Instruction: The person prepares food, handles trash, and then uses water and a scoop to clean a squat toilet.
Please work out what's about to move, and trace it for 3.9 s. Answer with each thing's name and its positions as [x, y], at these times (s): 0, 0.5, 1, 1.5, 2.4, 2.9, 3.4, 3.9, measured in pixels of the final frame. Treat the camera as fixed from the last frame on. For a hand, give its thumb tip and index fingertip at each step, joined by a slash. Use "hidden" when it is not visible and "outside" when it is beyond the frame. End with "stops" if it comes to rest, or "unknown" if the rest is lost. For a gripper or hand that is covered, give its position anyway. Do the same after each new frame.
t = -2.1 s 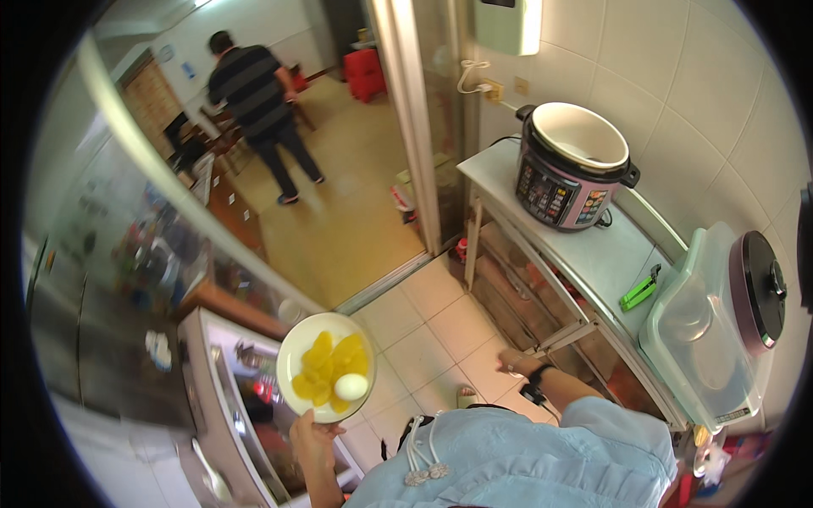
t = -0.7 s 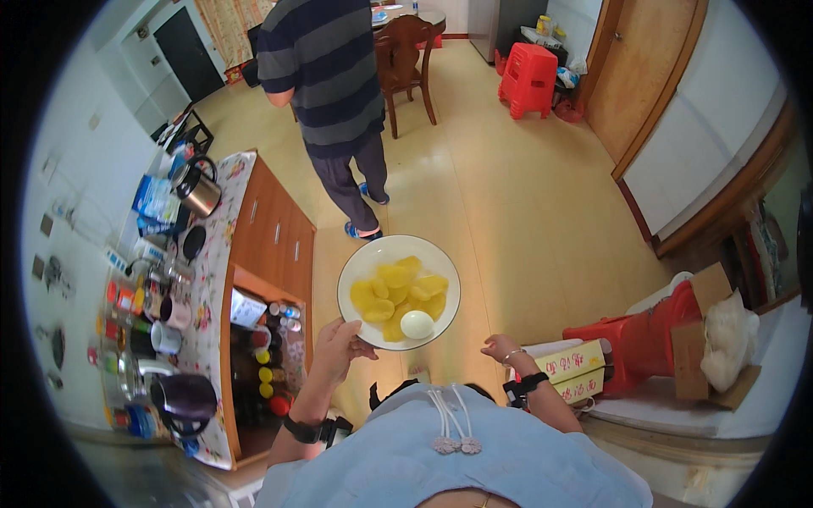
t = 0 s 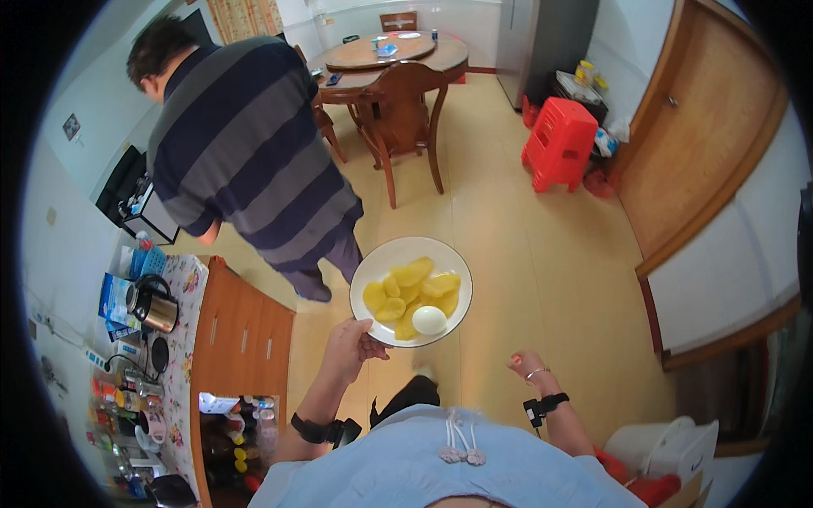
white plate of potato slices and egg: [410, 291] [401, 107] [354, 79] [314, 68] [331, 58] [338, 60] [338, 53] [329, 37]
left hand: [364, 320]/[379, 329] [369, 173]/[379, 181] [332, 130]/[342, 134] [303, 102]/[310, 106] [323, 76]/[328, 78] [335, 80]/[338, 81] [335, 72]/[339, 77] [333, 104]/[341, 111]
right hand: [507, 366]/[514, 361] [520, 304]/[526, 302] [486, 208]/[489, 208] [459, 204]/[460, 205] [417, 222]/[412, 223] [366, 198]/[363, 199] [345, 218]/[339, 218] [320, 217]/[323, 227]

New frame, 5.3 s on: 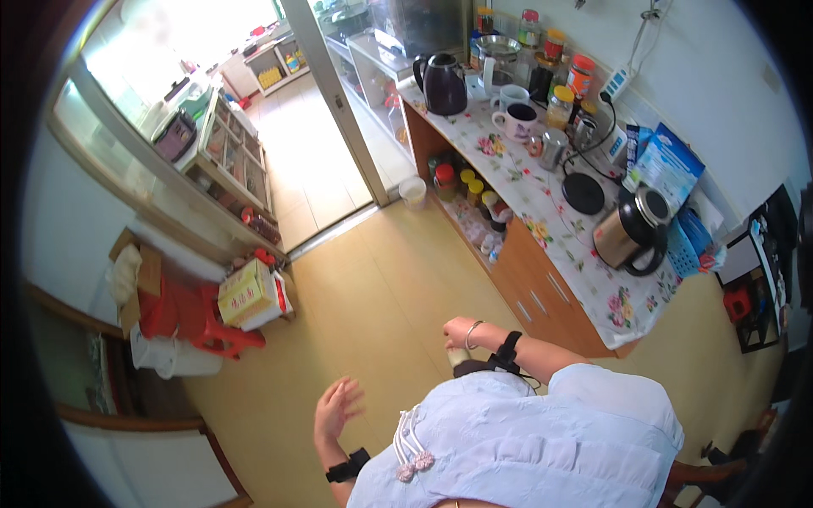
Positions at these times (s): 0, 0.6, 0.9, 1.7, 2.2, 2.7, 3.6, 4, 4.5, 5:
left hand: [351, 406]/[346, 402] [256, 295]/[249, 291] [234, 205]/[227, 194] [238, 119]/[233, 116] [232, 108]/[231, 105] [183, 130]/[182, 133] [152, 215]/[160, 217] [150, 228]/[157, 229] [149, 232]/[155, 233] [162, 233]/[170, 239]
right hand: [445, 347]/[447, 337] [303, 254]/[307, 248] [246, 182]/[240, 197] [244, 102]/[232, 119] [243, 99]/[238, 111] [237, 111]/[239, 118] [236, 116]/[237, 119] [237, 117]/[238, 120] [242, 117]/[243, 121] [245, 121]/[246, 124]

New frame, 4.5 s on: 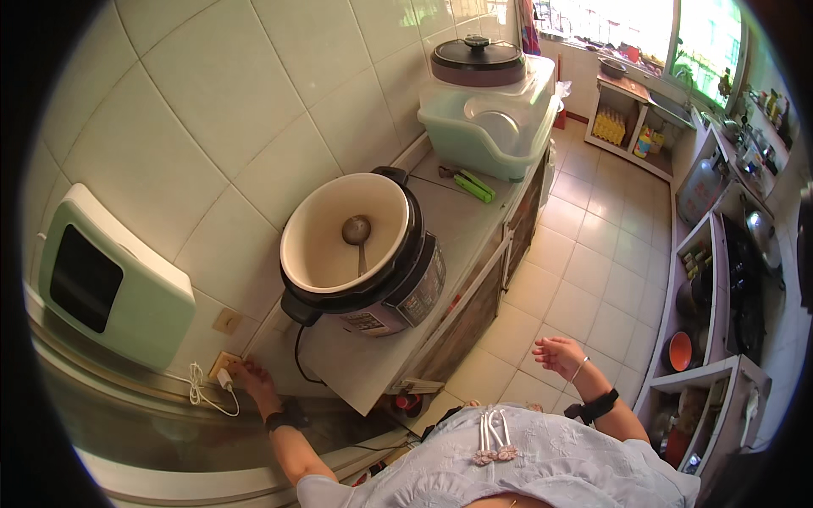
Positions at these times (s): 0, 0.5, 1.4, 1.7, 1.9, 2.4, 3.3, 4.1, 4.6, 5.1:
knotted clear plastic bag of meat: [560, 91] [560, 91] [560, 91] [560, 91] [560, 91] [560, 91] [552, 94] [577, 65] [581, 60] [567, 69]
left hand: [234, 360]/[246, 359] [252, 389]/[267, 384] [563, 263]/[559, 262] [595, 216]/[589, 225] [604, 188]/[601, 194] [599, 132]/[594, 129] [542, 116]/[538, 118] [554, 90]/[552, 93] [557, 87]/[554, 91] [540, 107]/[535, 105]
right hand: [546, 340]/[540, 344] [543, 342]/[538, 347] [652, 290]/[647, 294] [666, 260]/[662, 263] [671, 232]/[667, 235] [663, 179]/[660, 181] [641, 126]/[639, 129] [597, 97]/[597, 102] stops

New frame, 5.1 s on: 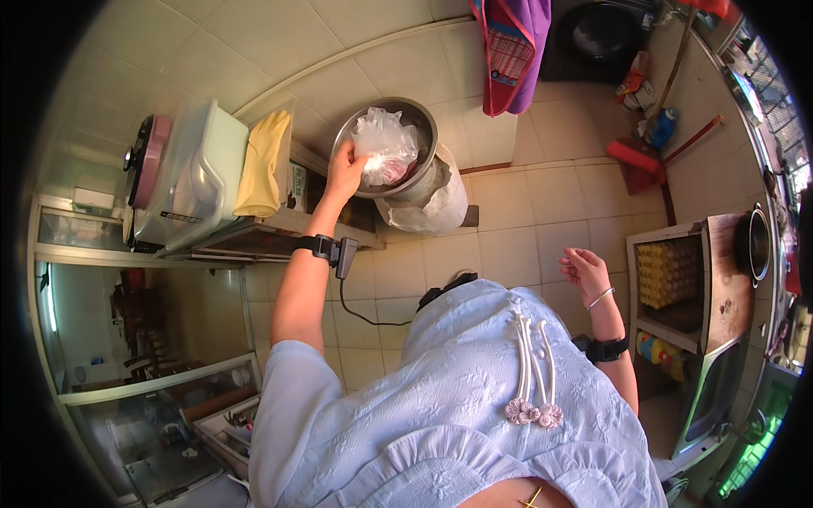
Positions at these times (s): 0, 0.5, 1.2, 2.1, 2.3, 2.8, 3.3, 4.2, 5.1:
knotted clear plastic bag of meat: [384, 145] [385, 158] [443, 183] stops
left hand: [366, 155]/[361, 147] [375, 175]/[361, 168] [443, 250]/[447, 233] [424, 234]/[418, 209] [409, 205]/[393, 171] [438, 217]/[423, 187] [580, 246]/[582, 230] [704, 349]/[705, 331] [722, 314]/[721, 314]
right hand: [569, 247]/[566, 249] [565, 256]/[562, 257] [555, 278]/[551, 275] [564, 297]/[560, 295] [575, 300]/[571, 297] [591, 302]/[587, 298] [654, 357]/[654, 356] unknown

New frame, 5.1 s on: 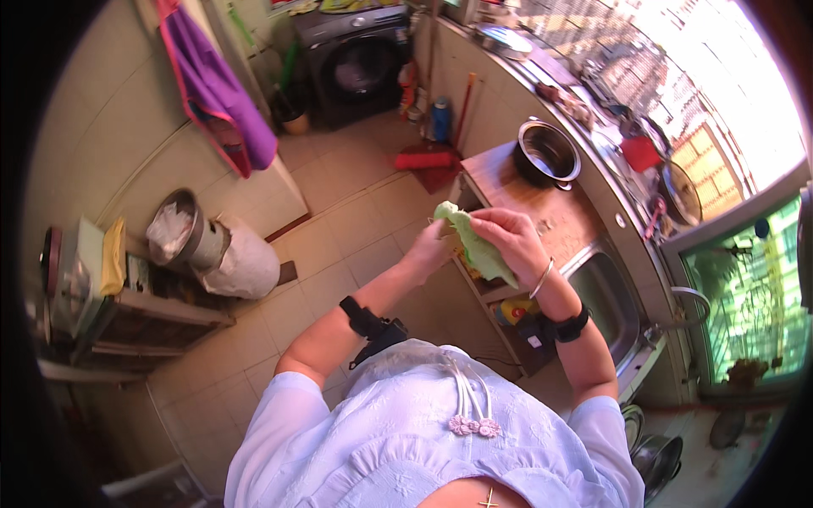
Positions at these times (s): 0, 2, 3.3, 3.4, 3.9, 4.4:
green cloth: [475, 244] [530, 248] [710, 278] [700, 269] hidden hidden
left hand: [484, 229]/[492, 233] [455, 195]/[505, 197] [479, 295]/[468, 271] [474, 298]/[462, 272] [407, 333]/[388, 311] [267, 412]/[256, 401]
right hand: [488, 235]/[485, 231] [520, 219]/[498, 212] [702, 324]/[704, 328] [699, 323]/[702, 326] [570, 254]/[581, 234] [321, 356]/[308, 331]

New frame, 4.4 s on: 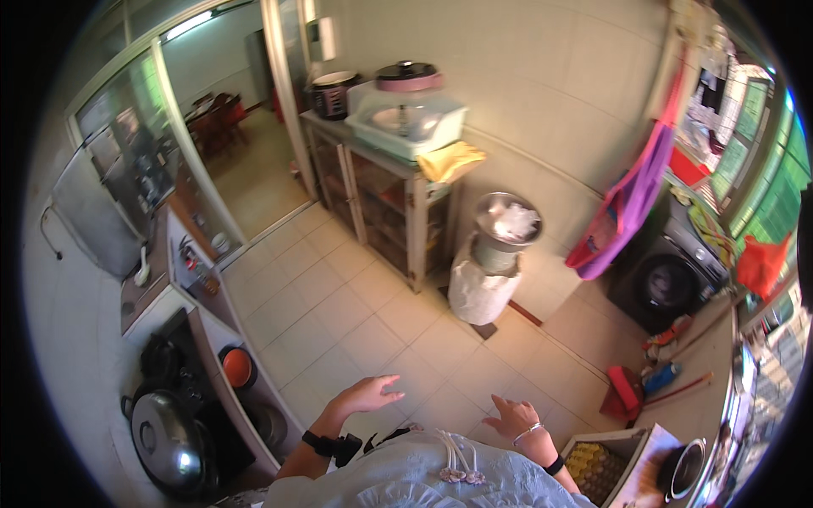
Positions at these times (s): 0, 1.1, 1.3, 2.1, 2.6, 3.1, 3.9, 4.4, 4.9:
round mug lid: hidden hidden hidden hidden [164, 153] [164, 153] [159, 171] [165, 165] [165, 157]
left hand: [402, 394]/[396, 375] [287, 304]/[279, 315] [256, 259]/[248, 266] [243, 181]/[239, 186] [232, 151]/[229, 154] [217, 144]/[214, 149] [166, 174]/[160, 178] [171, 170]/[167, 172] [170, 164]/[164, 165]
right hand: [484, 417]/[495, 394] [329, 236]/[322, 233] [304, 219]/[299, 217] [275, 160]/[274, 160] [259, 143]/[260, 143] [245, 137]/[245, 138] [206, 136]/[205, 136] [184, 147]/[182, 148] [164, 151]/[167, 156]

